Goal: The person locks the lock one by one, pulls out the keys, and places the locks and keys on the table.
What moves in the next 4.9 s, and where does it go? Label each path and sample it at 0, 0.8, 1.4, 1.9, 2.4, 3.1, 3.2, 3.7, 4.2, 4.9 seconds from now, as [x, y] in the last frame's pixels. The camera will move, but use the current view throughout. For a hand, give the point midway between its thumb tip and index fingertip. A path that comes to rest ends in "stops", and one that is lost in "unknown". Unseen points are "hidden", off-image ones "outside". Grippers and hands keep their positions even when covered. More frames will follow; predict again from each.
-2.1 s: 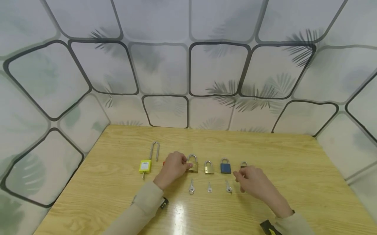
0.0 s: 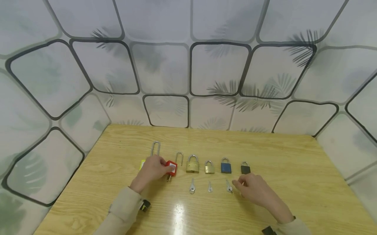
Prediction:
red padlock: [171, 168] [180, 163] [197, 170] [206, 174] [213, 176] [212, 176] [212, 176] [211, 178] [208, 176] [206, 169]
silver key of the red padlock: [169, 178] hidden hidden hidden hidden hidden hidden hidden hidden [206, 183]
left hand: [171, 169] [179, 163] [196, 170] [205, 174] [211, 175] [211, 175] [210, 175] [210, 177] [207, 176] [204, 170]
right hand: [234, 186] [232, 178] [223, 165] [223, 161] [220, 156] [217, 157] [216, 158] [213, 162] [214, 163] [207, 185]

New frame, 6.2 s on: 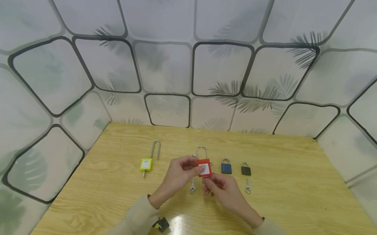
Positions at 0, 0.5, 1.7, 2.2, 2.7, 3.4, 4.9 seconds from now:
red padlock: [204, 168] [203, 167] [201, 162] [190, 147] [176, 144] [164, 148] [166, 149]
silver key of the red padlock: [205, 180] [205, 179] [203, 174] [201, 181] [200, 181] [181, 181] [171, 192]
left hand: [202, 166] [202, 165] [199, 158] [188, 145] [173, 141] [162, 145] [163, 146]
right hand: [203, 181] [203, 181] [202, 180] [201, 189] [201, 191] [182, 187] [174, 199]

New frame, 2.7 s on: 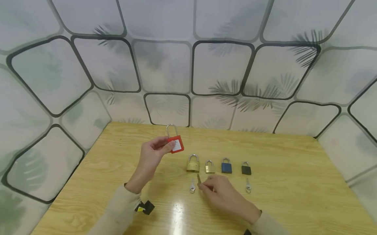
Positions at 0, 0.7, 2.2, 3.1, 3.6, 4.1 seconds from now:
red padlock: [176, 144] [163, 147] [165, 148] [172, 155] [175, 163] [175, 163]
silver key of the red padlock: [200, 181] [180, 181] [170, 192] stops
left hand: [173, 141] [162, 145] [162, 146] [171, 152] [174, 160] [173, 159]
right hand: [201, 191] [182, 187] [174, 199] [195, 182] [222, 177] [229, 178]

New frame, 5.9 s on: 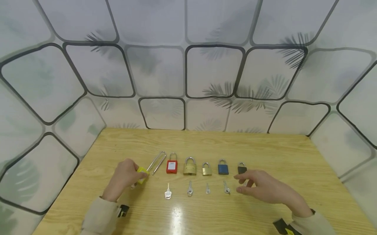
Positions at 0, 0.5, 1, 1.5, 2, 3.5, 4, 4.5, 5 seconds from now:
yellow long-shackle padlock: [143, 174] [143, 168] [161, 169] [186, 171] [197, 174] [199, 173] [198, 171] [198, 172] [195, 166]
silver key of the yellow padlock: hidden hidden hidden [180, 182] hidden [195, 186] [196, 184] [196, 184] [196, 178]
left hand: [141, 176] [143, 166] [161, 167] [184, 169] [195, 172] [197, 172] [196, 171] [196, 171] [193, 165]
right hand: [235, 184] [232, 183] [227, 179] [219, 164] [216, 146] [207, 138] [203, 142] [201, 143] [202, 166]

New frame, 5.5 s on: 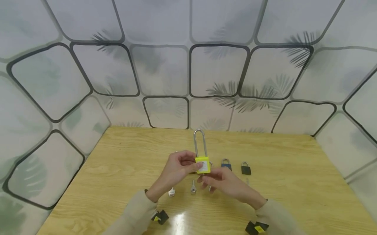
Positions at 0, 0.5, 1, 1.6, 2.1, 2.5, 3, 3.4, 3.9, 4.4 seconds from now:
yellow long-shackle padlock: [203, 164] [201, 163] [199, 163] [199, 161] [199, 162] [196, 159] [174, 147] [163, 150] [154, 157] [149, 156]
silver key of the yellow padlock: [202, 176] [202, 175] [201, 173] [201, 172] [201, 173] [200, 174] [202, 179] [201, 182] [191, 187] [164, 188]
left hand: [200, 162] [199, 161] [197, 159] [196, 158] [197, 159] [191, 153] [170, 144] [161, 147] [151, 154] [146, 152]
right hand: [201, 177] [200, 178] [199, 179] [199, 179] [199, 180] [198, 186] [204, 185] [200, 183] [191, 192] [164, 194]

